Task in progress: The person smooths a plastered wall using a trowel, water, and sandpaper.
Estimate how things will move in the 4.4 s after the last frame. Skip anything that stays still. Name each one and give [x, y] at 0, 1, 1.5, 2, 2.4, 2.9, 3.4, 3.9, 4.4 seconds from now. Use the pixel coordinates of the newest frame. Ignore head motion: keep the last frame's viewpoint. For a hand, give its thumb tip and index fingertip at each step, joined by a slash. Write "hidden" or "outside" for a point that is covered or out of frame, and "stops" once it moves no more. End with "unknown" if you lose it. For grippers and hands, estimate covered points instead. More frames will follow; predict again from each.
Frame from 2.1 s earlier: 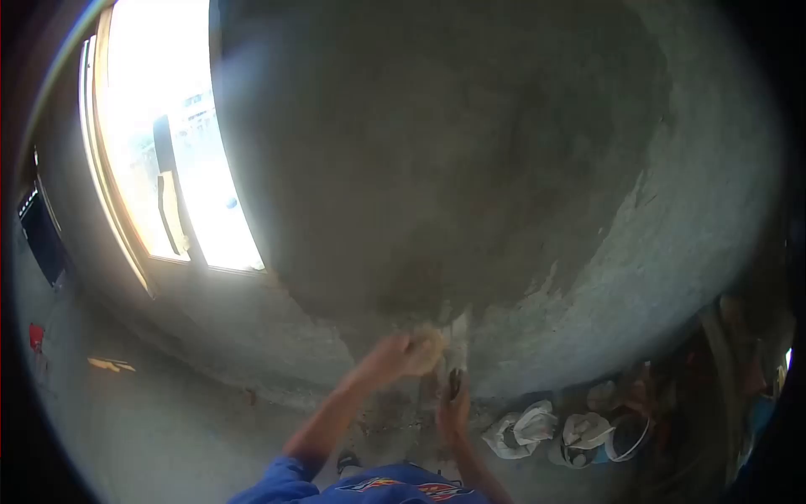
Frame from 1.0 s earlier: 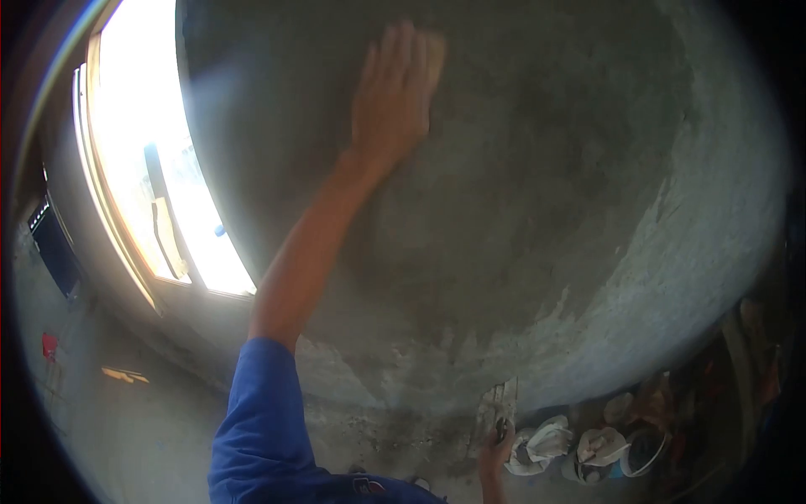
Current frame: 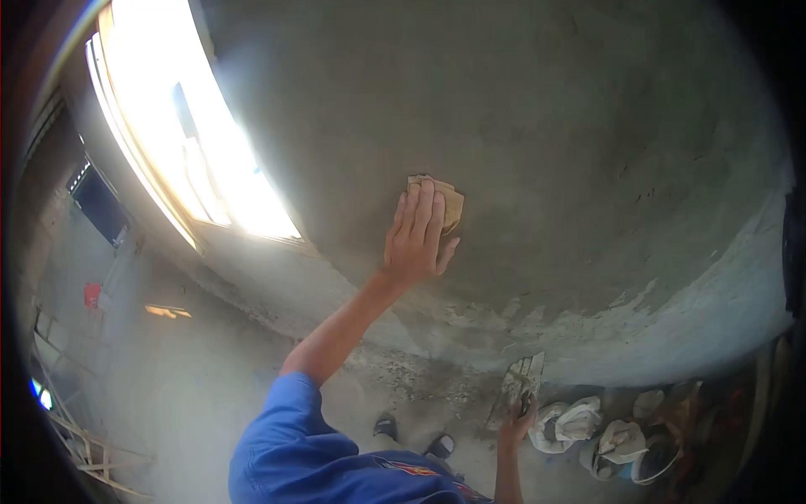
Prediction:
folded tan sandpaper: [436, 204] [436, 221] [417, 241] [429, 223] [440, 218] [620, 190] [619, 168] [553, 184] [584, 146]
rectangular steel plastering trowel: [518, 392] [442, 321] [454, 266] [449, 269] [474, 338] [550, 466] [530, 441] stops
left hand: [451, 227]/[435, 183] [489, 147]/[474, 83] [467, 183]/[478, 166] [426, 221]/[441, 209] [423, 247]/[447, 215] [612, 221]/[638, 174] [602, 206]/[635, 181] [544, 190]/[572, 179] [574, 145]/[606, 134]
right hand: [520, 402]/[527, 394] [444, 341]/[426, 320] [454, 286]/[438, 257] [453, 271]/[445, 242] [466, 364]/[458, 347] [547, 469]/[559, 461] [529, 442]/[541, 433] [540, 440]/[551, 431] [538, 439]/[548, 432]

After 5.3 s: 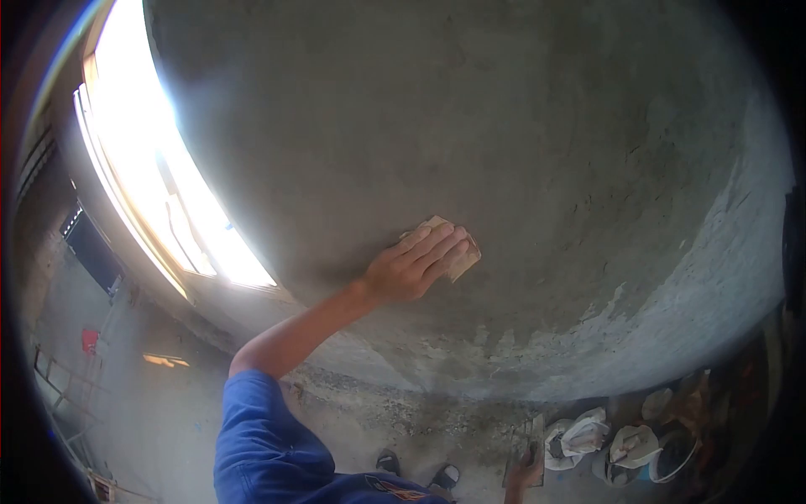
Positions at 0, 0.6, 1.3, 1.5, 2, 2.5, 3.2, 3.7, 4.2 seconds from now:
folded tan sandpaper: [447, 247] [440, 139] [447, 32] outside outside outside [537, 63] [266, 116] [258, 114]
rectangular steel plastering trowel: [525, 452] [522, 443] [522, 448] [519, 448] [525, 438] [528, 438] [535, 416] [572, 11] outside
left hand: [443, 257]/[464, 242] [422, 153]/[445, 113] [424, 50]/[457, 4] [427, 0]/outside outside outside [515, 96]/[551, 48] [257, 135]/[255, 93] [253, 127]/[252, 91]
right hand: [528, 452]/[538, 444] [521, 443]/[530, 433] [524, 445]/[533, 434] [532, 441]/[532, 433] [519, 437]/[530, 425] [537, 439]/[540, 430] [539, 428]/[558, 417] [590, 16]/outside outside

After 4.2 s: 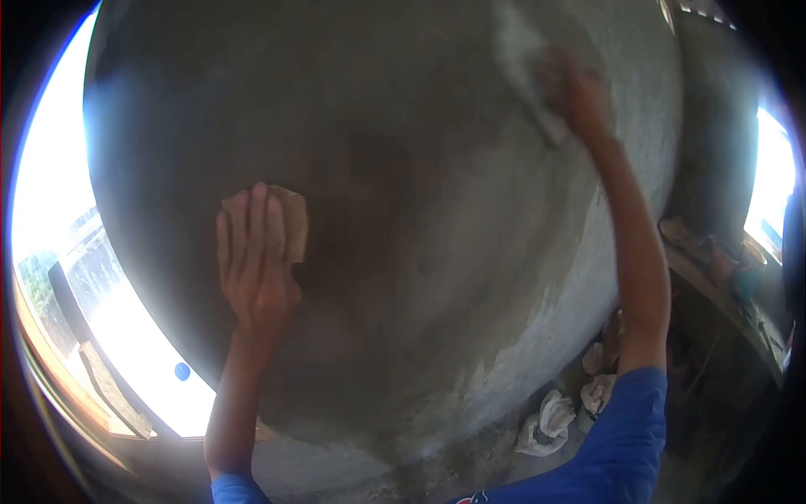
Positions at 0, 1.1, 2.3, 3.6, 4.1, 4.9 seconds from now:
folded tan sandpaper: [273, 226] hidden [281, 249] [291, 248] [279, 238] [419, 171]
rectangular steel plastering trowel: [531, 69] hidden [490, 101] [466, 316] [517, 304] [559, 177]

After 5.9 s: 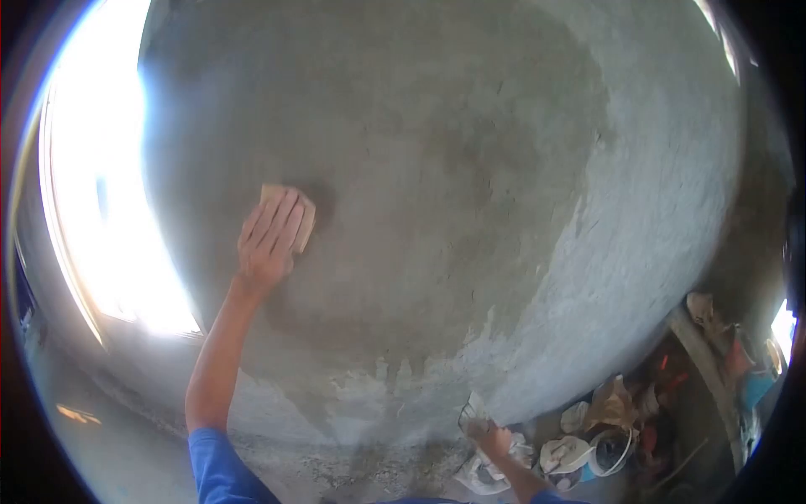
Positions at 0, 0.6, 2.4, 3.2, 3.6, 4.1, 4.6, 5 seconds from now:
folded tan sandpaper: [288, 217] [346, 145] [336, 357] [336, 288] [366, 313] [364, 335] [364, 346] [329, 346]
rectangular steel plastering trowel: [476, 418] [439, 434] [460, 483] [429, 497] [414, 503] outside stops
left hand: [285, 224]/[298, 198] [353, 174]/[362, 143] [335, 355]/[339, 347] [329, 300]/[354, 298] [350, 307]/[373, 305] [357, 331]/[376, 330] [355, 341]/[378, 340] [319, 334]/[340, 333]
right hand: [471, 426]/[485, 412] [437, 429]/[450, 434] [465, 470]/[471, 478] [430, 490]/[431, 500] [422, 497]/outside [435, 502]/outside [442, 500]/outside [439, 499]/outside

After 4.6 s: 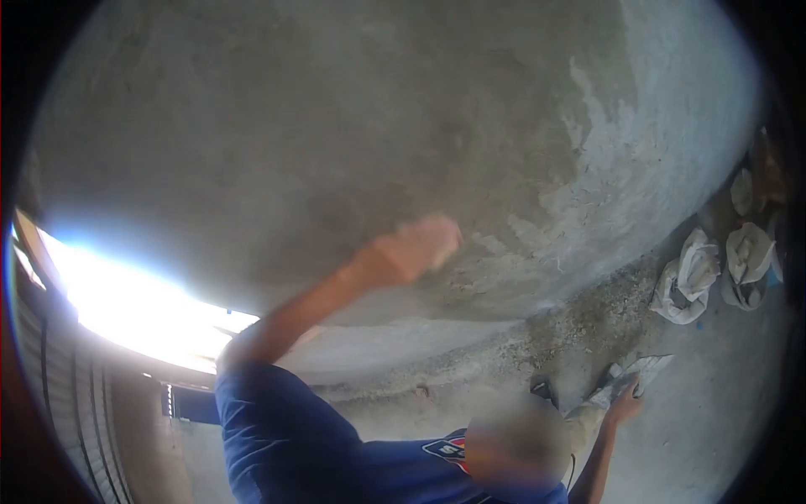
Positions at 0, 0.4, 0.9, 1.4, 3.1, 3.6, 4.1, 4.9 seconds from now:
folded tan sandpaper: [436, 243] [393, 272] [424, 275] [519, 357] hidden hidden hidden [100, 107]
rectangular steel plastering trowel: [632, 382] [627, 382] [621, 365] [527, 348] hidden hidden hidden [316, 335]
left hand: [422, 242]/[448, 223] [374, 264]/[392, 247] [405, 289]/[415, 264] [505, 351]/[521, 356] unknown
right hand: [635, 376]/[632, 384] [632, 374]/[635, 379] [620, 359]/[625, 367] [524, 365]/[523, 352] unknown

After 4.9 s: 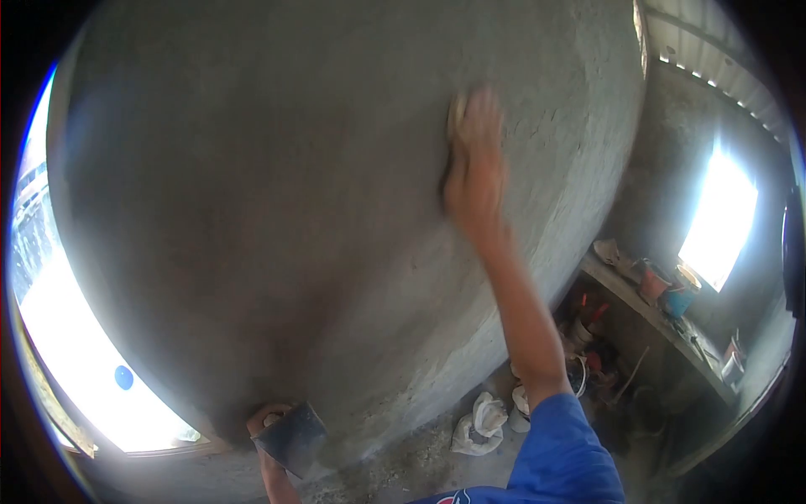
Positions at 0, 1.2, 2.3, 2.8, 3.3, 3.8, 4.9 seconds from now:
folded tan sandpaper: [463, 123] [465, 233] [547, 124] [566, 110] [566, 78] [561, 54] outside
rectangular steel plastering trowel: [291, 438] [297, 428] [287, 431] [290, 421] [288, 438] [290, 435] [296, 431]
left hand: [286, 415]/[290, 414] [275, 384]/[276, 375] [268, 366]/[273, 356] [281, 356]/[286, 347] [309, 400]/[314, 396] [279, 407]/[286, 403] [271, 374]/[270, 361]
right hand: [466, 132]/[475, 87] [464, 236]/[474, 201] [531, 125]/[534, 108] [519, 98]/[526, 79] [552, 71]/[554, 55] [546, 47]/[550, 31] outside

